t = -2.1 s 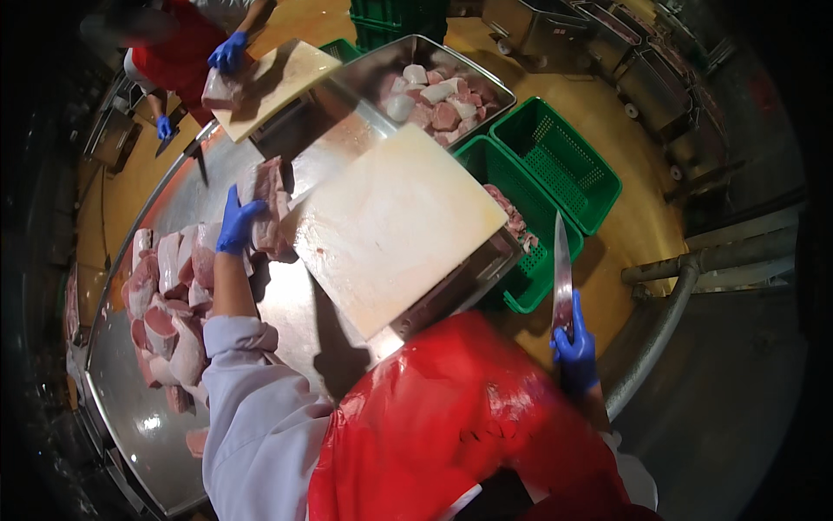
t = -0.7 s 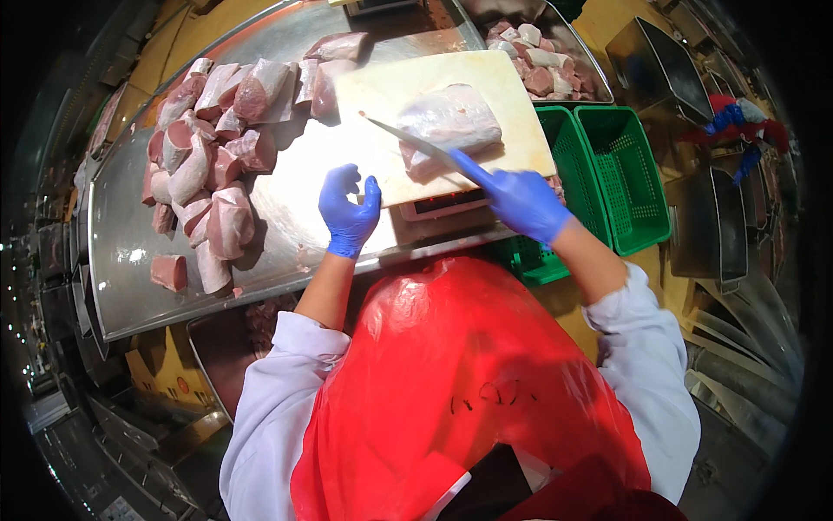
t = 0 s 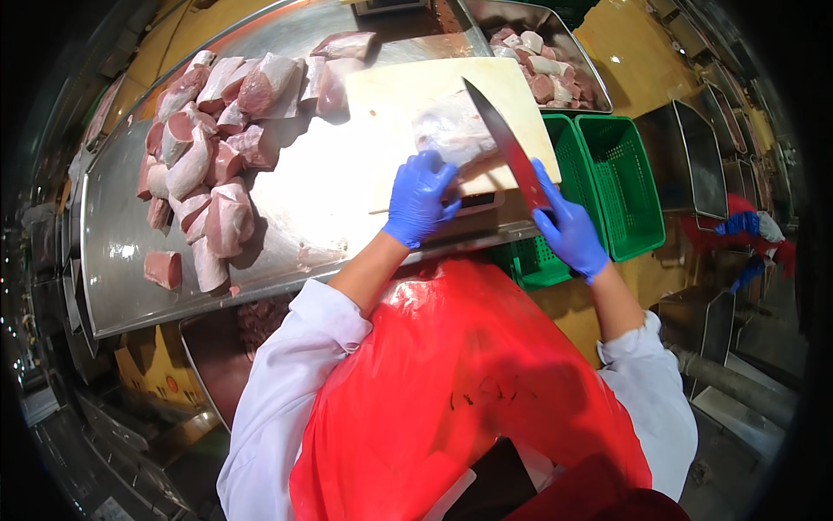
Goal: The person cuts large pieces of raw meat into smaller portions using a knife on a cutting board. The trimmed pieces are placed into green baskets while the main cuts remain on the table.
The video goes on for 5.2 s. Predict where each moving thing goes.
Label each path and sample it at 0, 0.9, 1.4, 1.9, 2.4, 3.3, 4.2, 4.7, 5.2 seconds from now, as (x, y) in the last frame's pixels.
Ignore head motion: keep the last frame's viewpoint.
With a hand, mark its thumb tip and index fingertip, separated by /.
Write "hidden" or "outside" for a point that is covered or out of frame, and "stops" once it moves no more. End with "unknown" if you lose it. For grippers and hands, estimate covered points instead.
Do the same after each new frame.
large butcher knife: (512, 152) (621, 223) (601, 211) (422, 121) (493, 225) (437, 159) (526, 144) (478, 73) (465, 100)
large fat-covered pork cut: (454, 132) (454, 132) (454, 132) (454, 132) (454, 132) (454, 132) (454, 132) (464, 130) (470, 140)
pink meat trimming: hidden (524, 118) (258, 83) hidden hidden hidden hidden hidden hidden
left hand: (452, 192)/(448, 170) (507, 129)/(501, 107) (224, 87)/(247, 76) (216, 321)/(220, 321) (413, 157)/(394, 143) (418, 151)/(410, 148) (224, 304)/(213, 306) (436, 132)/(407, 122) (328, 101)/(344, 86)
right hand: (538, 213)/(536, 165) (605, 261)/(633, 226) (583, 249)/(613, 214) (455, 180)/(444, 133) (525, 291)/(520, 242) (477, 223)/(460, 168) (531, 189)/(546, 140) (475, 92)/(476, 58) (483, 157)/(492, 109)

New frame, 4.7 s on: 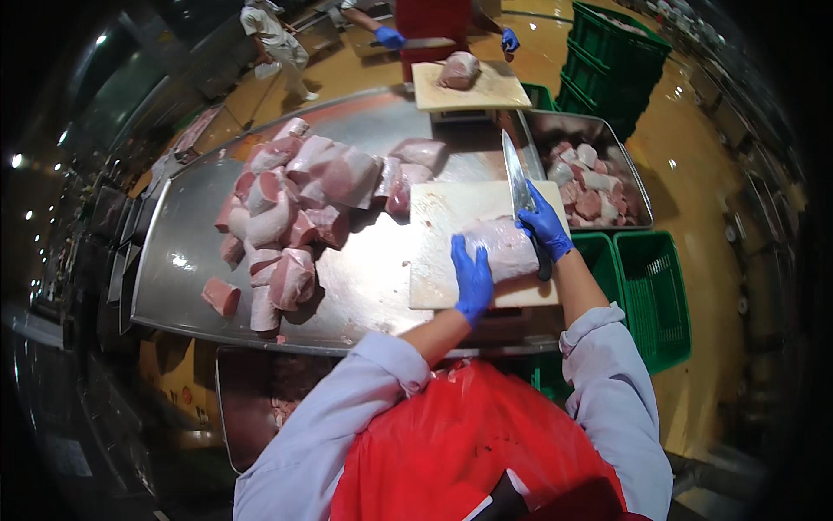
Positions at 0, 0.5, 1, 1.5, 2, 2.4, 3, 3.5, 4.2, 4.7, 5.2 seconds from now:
large butcher knife: (522, 195) (500, 224) (484, 291) (478, 252) (501, 316) (494, 254) (456, 242) (513, 306) (613, 344) (601, 330) (532, 233)
pink meat trimming: hidden hidden hidden hidden hidden (480, 288) (477, 291) (476, 288) (433, 244) hidden hidden
left hand: (478, 248)/(456, 235) (392, 208)/(408, 194) (394, 227)/(404, 214) (422, 242)/(420, 232) (415, 249)/(413, 242) (470, 287)/(465, 280) (468, 280)/(463, 282) (465, 280)/(460, 281) (439, 248)/(441, 245) (526, 202)/(525, 193) (476, 234)/(484, 228)
right hand: (517, 213)/(522, 180) (510, 275)/(521, 233) (519, 353)/(505, 309) (501, 310)/(500, 265) (532, 368)/(517, 324) (510, 309)/(511, 267) (489, 292)/(476, 251) (559, 352)/(528, 310) (603, 390)/(628, 352) (578, 367)/(602, 342) (514, 257)/(528, 239)

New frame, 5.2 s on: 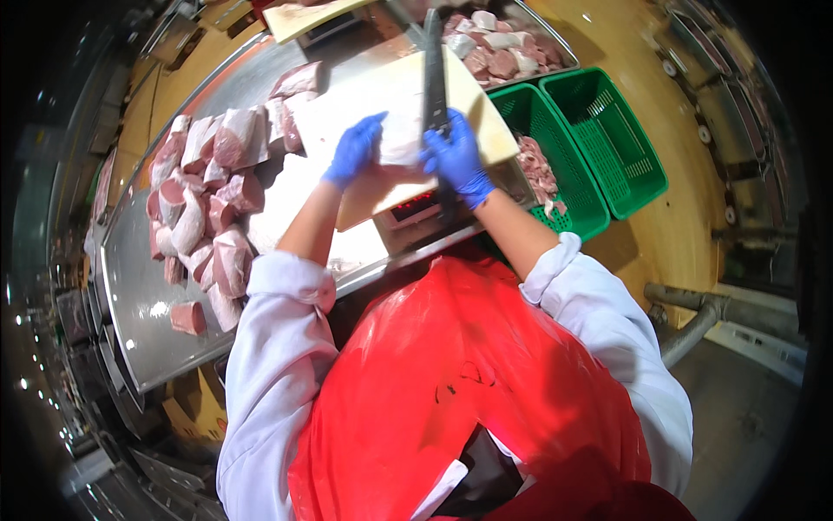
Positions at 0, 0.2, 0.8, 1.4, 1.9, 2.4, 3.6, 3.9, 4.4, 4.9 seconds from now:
large butcher knife: (435, 102) (448, 87) (389, 161) (489, 203) (380, 154) (389, 171) (459, 208) (474, 168) (391, 167) (438, 193)
left hand: (377, 128)/(385, 119) (365, 159)/(369, 147) (328, 177)/(327, 162) (406, 175)/(387, 174) (383, 174)/(376, 175) (351, 153)/(344, 152) (306, 151)/(296, 142) (399, 174)/(387, 179) (392, 179)/(387, 185) (364, 182)/(361, 188)
right hand: (425, 133)/(434, 109) (443, 112)/(446, 88) (438, 214)/(411, 174) (502, 263)/(508, 213) (414, 216)/(403, 164) (423, 237)/(412, 176) (504, 243)/(478, 212) (510, 220)/(501, 178) (452, 216)/(419, 173) (502, 236)/(465, 191)

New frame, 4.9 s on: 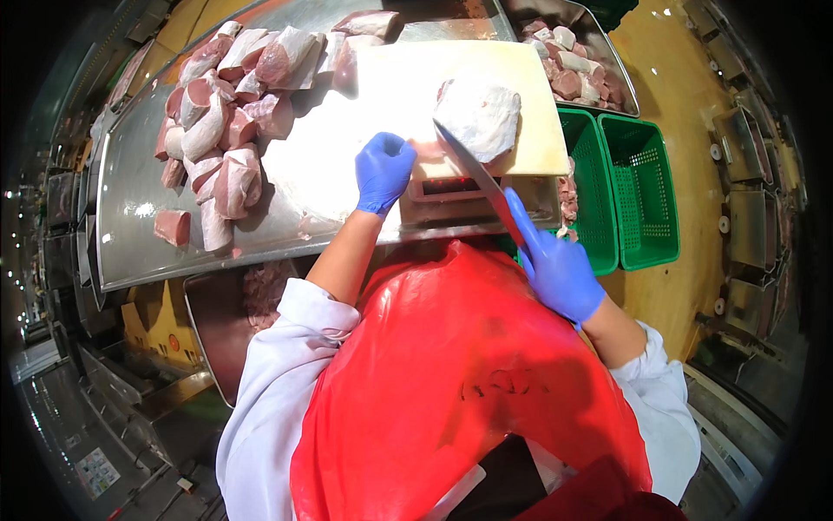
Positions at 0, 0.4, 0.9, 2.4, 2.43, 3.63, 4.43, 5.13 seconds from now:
large butcher knife: (485, 182) (459, 162) (585, 216) (459, 148) (464, 155) (563, 209) (473, 120) (476, 192)
left hand: (410, 144)/(403, 149) (395, 138)/(389, 140) (579, 95)/(574, 76) (353, 142)/(339, 122) (354, 141)/(341, 122) (363, 144)/(358, 137) (383, 102)/(378, 91) (382, 108)/(380, 100)
right hand: (530, 247)/(514, 191) (503, 229)/(487, 178) (577, 264)/(599, 224) (507, 199)/(482, 156) (515, 209)/(489, 167) (591, 254)/(592, 207) (494, 183)/(500, 135) (506, 265)/(496, 212)

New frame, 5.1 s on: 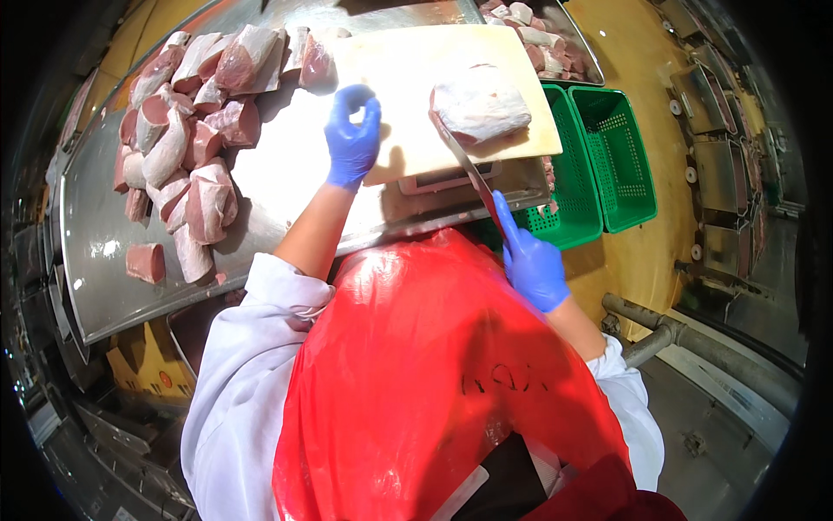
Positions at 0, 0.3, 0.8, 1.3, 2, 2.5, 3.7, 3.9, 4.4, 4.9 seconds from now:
large butcher knife: (476, 180) (524, 157) (474, 88) (439, 93) (457, 135) (474, 185) (608, 190) (571, 114) (493, 52) (526, 119)
large fat-covered pork cut: (480, 106) (480, 106) (480, 106) (480, 106) (480, 106) (480, 106) (480, 106) (480, 106) (475, 103) (463, 102)
left hand: (372, 102)/(368, 93) (445, 120)/(430, 116) (433, 124)/(425, 123) (432, 124)/(428, 125) (413, 121)/(407, 122) (368, 98)/(363, 93) (524, 205)/(531, 171) (388, 131)/(390, 113) (442, 130)/(447, 121) (369, 42)/(400, 48)
right hand: (513, 248)/(501, 198) (532, 222)/(544, 174) (484, 149)/(495, 100) (464, 161)/(461, 106) (482, 207)/(479, 143) (500, 250)/(499, 195) (601, 209)/(616, 182) (562, 128)/(563, 104) (490, 51)/(481, 41) (511, 142)/(530, 110)

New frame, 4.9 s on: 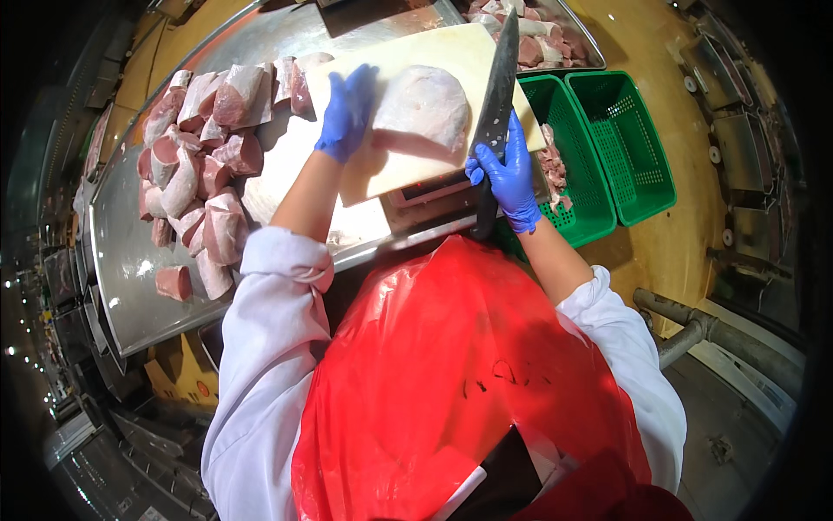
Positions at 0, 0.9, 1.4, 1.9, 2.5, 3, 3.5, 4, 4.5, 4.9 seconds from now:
large butcher knife: (493, 117) (420, 157) (401, 108) (427, 168) (398, 101) (387, 128) (495, 198) (601, 185) (633, 189) (628, 195)
large fat-covered pork cut: (422, 112) (422, 112) (422, 112) (422, 112) (422, 112) (422, 112) (422, 112) (422, 112) (422, 112) (449, 120)
pink meat trimming: hidden hidden hidden (389, 146) (393, 147) (392, 150) (360, 142) (459, 124) (572, 120) hidden
left hand: (330, 71)/(368, 67) (281, 126)/(308, 107) (301, 121)/(316, 105) (302, 128)/(318, 113) (388, 151)/(378, 151) (395, 154)/(388, 152) (361, 144)/(356, 134) (441, 189)/(440, 184) (581, 126)/(544, 76) (444, 140)/(461, 82)
right hand: (480, 144)/(498, 107) (479, 224)/(451, 168) (440, 165)/(427, 110) (483, 231)/(456, 175) (423, 145)/(414, 85) (429, 191)/(412, 134) (563, 255)/(522, 209) (598, 230)/(619, 184) (624, 219)/(648, 183) (616, 225)/(639, 191)

